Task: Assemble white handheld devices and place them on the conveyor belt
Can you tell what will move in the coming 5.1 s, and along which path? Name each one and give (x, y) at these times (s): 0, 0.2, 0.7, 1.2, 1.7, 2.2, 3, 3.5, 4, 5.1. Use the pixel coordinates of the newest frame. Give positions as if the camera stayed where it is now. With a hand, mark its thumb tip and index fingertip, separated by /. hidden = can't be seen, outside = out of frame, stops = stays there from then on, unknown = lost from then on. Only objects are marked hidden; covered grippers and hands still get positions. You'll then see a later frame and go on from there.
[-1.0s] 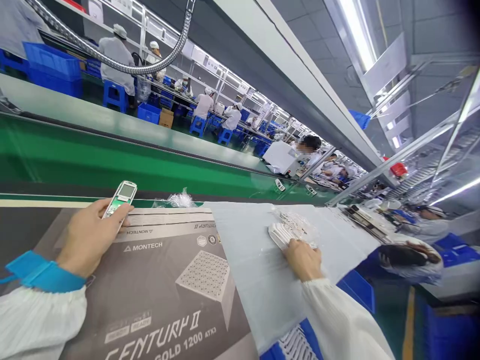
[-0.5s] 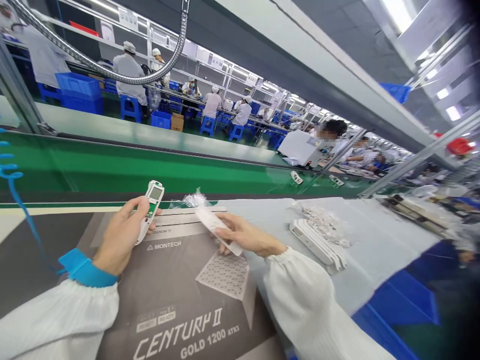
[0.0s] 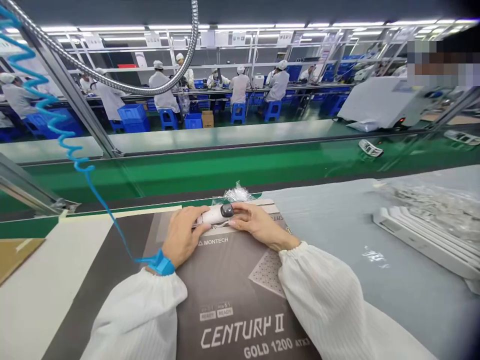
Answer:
white device body with green circuit board: (215, 214) (219, 216) (218, 213) (249, 223) (221, 220) (178, 201) (55, 182) stops
white plastic device cover: (217, 223) (220, 224) (219, 221) (251, 230) (222, 225) (178, 198) (54, 181) stops
left hand: (208, 221)/(209, 209) (208, 223)/(211, 212) (210, 222)/(213, 211) (249, 241)/(232, 234) (236, 223)/(227, 206) (182, 198)/(179, 194) (190, 211)/(186, 205) (183, 213)/(182, 208) (187, 214)/(186, 208) (188, 214)/(187, 209)
right hand: (228, 226)/(226, 210) (224, 229)/(223, 209) (227, 219)/(227, 201) (258, 191)/(247, 208) (233, 201)/(218, 208) (236, 199)/(229, 200) (227, 212)/(230, 204) (226, 219)/(228, 205) stops

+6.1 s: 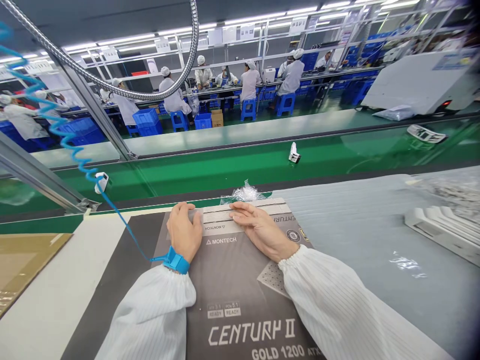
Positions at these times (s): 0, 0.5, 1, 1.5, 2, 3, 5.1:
white device body with green circuit board: (294, 153) (294, 153) (271, 156) (232, 174) (212, 211) (185, 205) hidden
stack of white plastic covers: (446, 233) (446, 233) (446, 233) (446, 233) (446, 233) (450, 233) (335, 201)
left hand: (196, 213)/(195, 208) (197, 213)/(197, 209) (197, 214)/(198, 208) (205, 207)/(203, 199) (220, 216)/(224, 213) (199, 205)/(201, 208) unknown
right hand: (233, 217)/(235, 205) (234, 215)/(234, 206) (277, 161)/(275, 156) (251, 161)/(252, 160) (233, 204)/(237, 201) (444, 229)/(445, 242) (320, 201)/(333, 195)

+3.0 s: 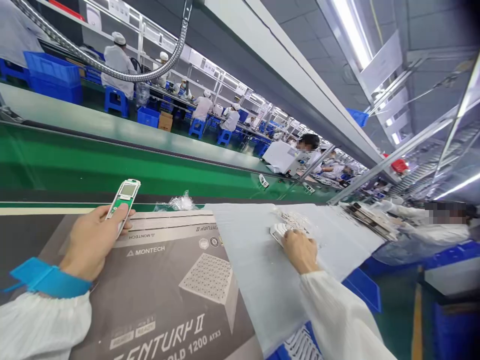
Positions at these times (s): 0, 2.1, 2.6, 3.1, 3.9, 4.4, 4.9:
white device body with green circuit board: (123, 203) hidden (129, 203) (132, 201) (147, 203) (166, 212) (176, 216)
stack of white plastic covers: (283, 236) (242, 214) (239, 221) stops
white plastic device cover: hidden hidden (282, 251) (241, 213) (164, 219) (167, 220) (177, 222)
right hand: (282, 235)/(281, 242) (235, 215)/(242, 211) (273, 234)/(280, 239) (229, 208)/(228, 194) (175, 209)/(174, 202) (173, 211)/(173, 201) (192, 199)/(180, 208)

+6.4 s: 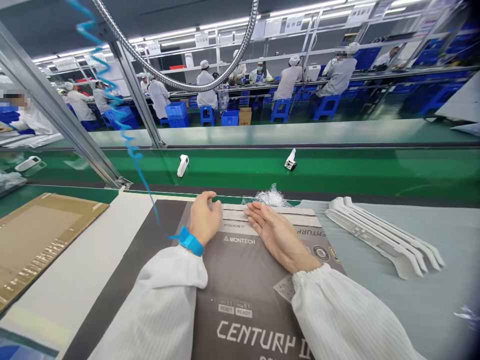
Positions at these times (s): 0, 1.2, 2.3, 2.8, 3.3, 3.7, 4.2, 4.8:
white device body with green circuit board: (290, 159) (255, 163) (217, 199) (220, 197) (208, 197) (218, 186) (252, 208) (266, 215)
white plastic device cover: hidden hidden hidden (340, 221) (216, 223) (243, 211) (256, 215) (268, 219)
left hand: (216, 201)/(215, 194) (223, 203)/(224, 194) (223, 203)/(226, 210) (231, 201)/(232, 209) (225, 203)/(221, 208) (216, 192)/(220, 191) (251, 219)/(250, 208) (264, 230)/(251, 222)
right hand: (261, 203)/(255, 204) (264, 159)/(266, 154) (277, 196)/(277, 197) (345, 219)/(352, 227) (246, 224)/(243, 209) (260, 209)/(259, 199) (264, 206)/(262, 196) (290, 193)/(272, 204)

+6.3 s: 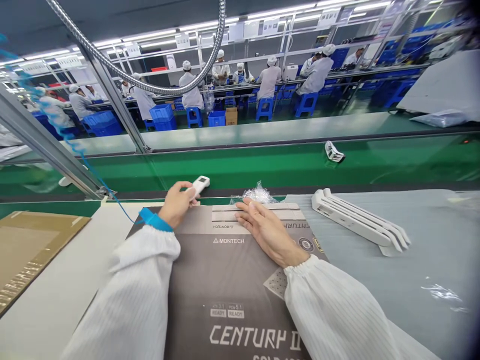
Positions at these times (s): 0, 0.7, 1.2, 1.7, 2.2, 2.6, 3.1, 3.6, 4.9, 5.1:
white device body with green circuit board: (198, 187) (45, 190) stops
white plastic device cover: (198, 185) (45, 189) stops
white device body with green circuit board: (334, 152) (334, 152) (334, 152) (334, 152) (334, 152) (334, 152) (334, 152) (334, 152) (334, 152) (217, 162)
left hand: (196, 189)/(195, 188) (197, 200)/(198, 200) (231, 222)/(231, 222) (231, 222)/(232, 221) (231, 222)/(232, 220) (231, 221)/(231, 220) (231, 222)/(231, 220) (231, 221)/(231, 220) (224, 218)/(228, 217) (223, 218)/(226, 216)
right hand: (249, 202)/(243, 199) (243, 208)/(241, 204) (238, 219)/(241, 205) (237, 218)/(240, 207) (237, 218)/(240, 207) (237, 217)/(240, 207) (237, 218)/(240, 207) (237, 217)/(240, 207) (244, 171)/(242, 166) (236, 169)/(234, 164)

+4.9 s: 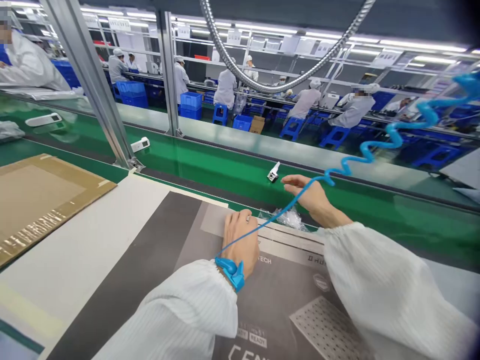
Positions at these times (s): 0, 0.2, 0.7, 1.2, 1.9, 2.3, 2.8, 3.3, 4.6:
white device body with green circuit board: (274, 172) (270, 171) (264, 199) (284, 237) (251, 209) (255, 208) (258, 206) (281, 228) (310, 253)
white plastic device cover: hidden hidden hidden hidden hidden (373, 265) (286, 243) (284, 255) (307, 260)
left hand: (255, 229)/(257, 230) (253, 229)/(256, 227) (257, 210)/(255, 194) (276, 239)/(272, 242) (251, 208)/(249, 213) (263, 212)/(256, 212) (255, 211)/(255, 206) (280, 240)/(276, 228) (302, 269)/(279, 247)
right hand: (282, 186)/(280, 181) (268, 181)/(266, 174) (288, 198)/(290, 200) (297, 236)/(297, 238) (317, 224)/(320, 226) (375, 268)/(382, 279) (284, 222)/(288, 222) (292, 230)/(290, 228) (323, 222)/(312, 236)

